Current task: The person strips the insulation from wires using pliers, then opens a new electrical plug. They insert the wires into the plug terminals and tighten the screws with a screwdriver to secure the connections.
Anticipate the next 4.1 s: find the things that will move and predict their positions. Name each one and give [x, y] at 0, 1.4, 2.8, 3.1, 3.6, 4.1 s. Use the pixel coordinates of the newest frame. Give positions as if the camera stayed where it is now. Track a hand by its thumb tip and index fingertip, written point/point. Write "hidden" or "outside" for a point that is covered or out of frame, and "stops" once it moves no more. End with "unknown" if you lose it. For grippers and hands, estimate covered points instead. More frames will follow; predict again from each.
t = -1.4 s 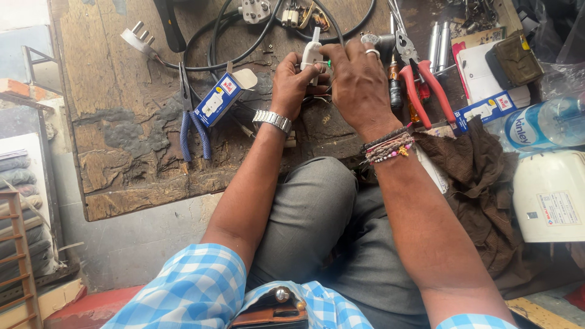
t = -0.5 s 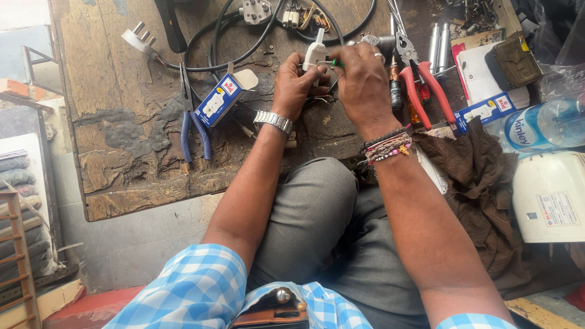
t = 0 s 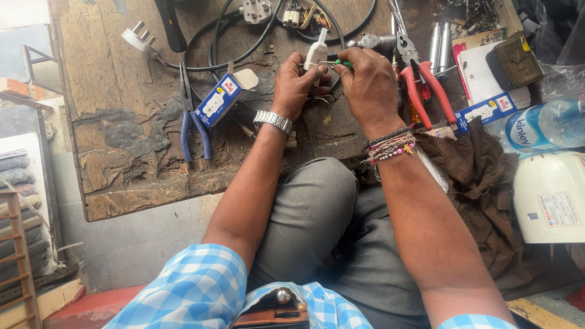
right hand: [335, 65]/[342, 58] [331, 64]/[343, 55] [330, 62]/[333, 43] [337, 53]/[340, 43] [339, 67]/[334, 51] [332, 66]/[344, 54]

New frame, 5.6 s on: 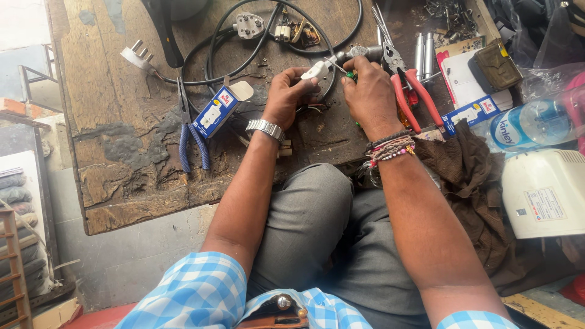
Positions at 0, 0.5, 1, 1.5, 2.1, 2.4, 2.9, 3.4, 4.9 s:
green-handled screwdriver: [348, 74] [343, 82] [339, 80] [347, 74] [346, 75] [345, 74] [337, 78] hidden [329, 88]
right hand: [344, 78]/[349, 67] [338, 88]/[341, 77] [344, 86]/[345, 78] [347, 83]/[349, 67] [346, 81]/[346, 69] [344, 80]/[345, 67] [343, 83]/[343, 78] [331, 84]/[330, 75] [328, 90]/[334, 83]

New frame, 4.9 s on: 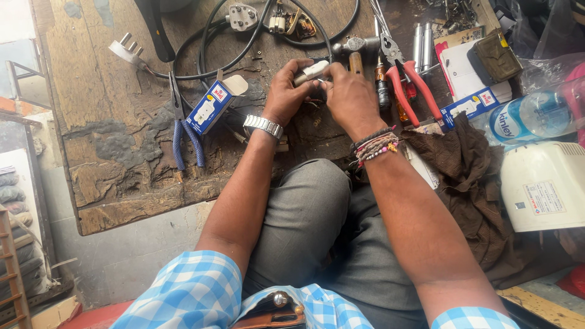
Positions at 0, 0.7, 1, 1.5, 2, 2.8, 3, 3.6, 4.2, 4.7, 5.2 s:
green-handled screwdriver: [324, 82] [338, 85] [341, 86] [328, 82] [337, 75] [340, 81] [312, 82] [311, 82] [337, 97] [358, 75] [353, 62]
white connector plug body: [313, 70] [303, 62] [302, 62] [286, 58] [287, 58] [288, 58] [288, 57] [293, 60] [299, 68] stops
white connector plug cover: hidden [316, 88] [323, 87] [320, 87] [326, 85] [327, 116] stops
left hand: [317, 82]/[313, 63] [296, 59]/[304, 66] [294, 57]/[303, 65] [275, 52]/[285, 59] [276, 51]/[286, 59] [277, 51]/[287, 59] [276, 50]/[287, 58] [282, 50]/[291, 62] [288, 54]/[294, 66] [289, 55]/[294, 61] [274, 52]/[297, 59]
right hand: [323, 85]/[329, 77] [337, 91]/[337, 82] [343, 92]/[344, 83] [328, 88]/[328, 79] [332, 79]/[339, 75] [331, 84]/[334, 83] [320, 84]/[311, 72] [322, 77]/[323, 78] [330, 106]/[338, 103] [349, 85]/[357, 73] [352, 64]/[353, 59]

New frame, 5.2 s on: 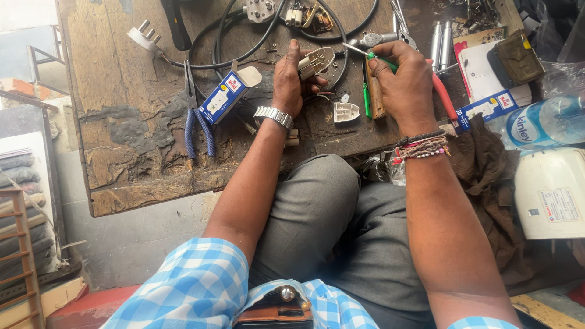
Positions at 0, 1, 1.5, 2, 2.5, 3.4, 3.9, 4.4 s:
green-handled screwdriver: [374, 58] [363, 69] [356, 70] [348, 63] [346, 64] [345, 65] [346, 61] [358, 67]
left hand: [292, 44]/[315, 53] [326, 62]/[323, 56] [326, 62]/[323, 56] [325, 63]/[324, 57] [326, 62]/[323, 56] [326, 62]/[323, 57] [326, 64]/[320, 57] [324, 67]/[318, 54]
right hand: [372, 59]/[373, 54] [349, 61]/[351, 69] [342, 61]/[348, 70] [333, 60]/[346, 50] [350, 63]/[358, 52] [346, 58]/[351, 45] [340, 66]/[347, 57] [347, 64]/[355, 61]

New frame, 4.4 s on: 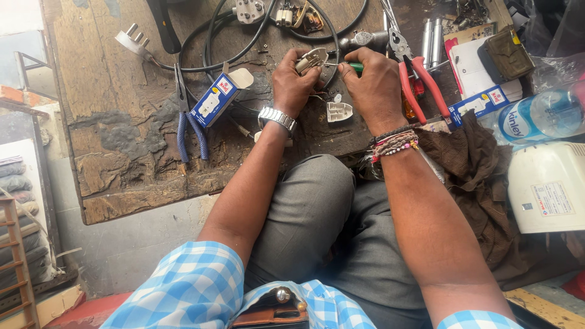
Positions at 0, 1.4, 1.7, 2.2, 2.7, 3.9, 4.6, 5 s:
green-handled screwdriver: [351, 67] [338, 65] [344, 65] [347, 66] [337, 62] [337, 63] [337, 65] [336, 69]
right hand: [340, 64]/[348, 60] [331, 71]/[337, 56] [336, 63]/[344, 62] [336, 60]/[343, 63] [332, 67]/[341, 59] [337, 56]/[343, 38] [338, 62]/[338, 51] [340, 75]/[339, 64]

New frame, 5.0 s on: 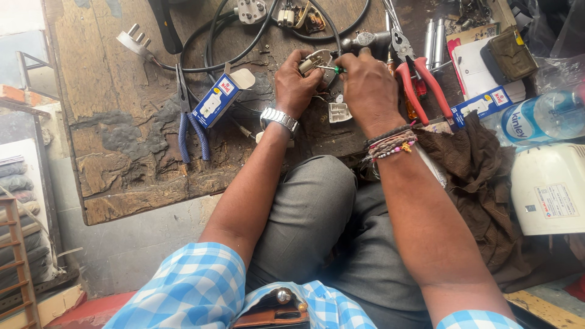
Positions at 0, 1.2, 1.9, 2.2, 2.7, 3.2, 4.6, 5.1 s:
green-handled screwdriver: [337, 69] [353, 63] [345, 64] [348, 63] [341, 63] [331, 62] [317, 112] [317, 112]
right hand: [341, 76]/[341, 64] [340, 56]/[347, 62] [336, 62]/[342, 59] [336, 60]/[344, 59] [338, 66]/[342, 56] [336, 69]/[336, 61] [360, 77]/[365, 73] [359, 75]/[365, 70]

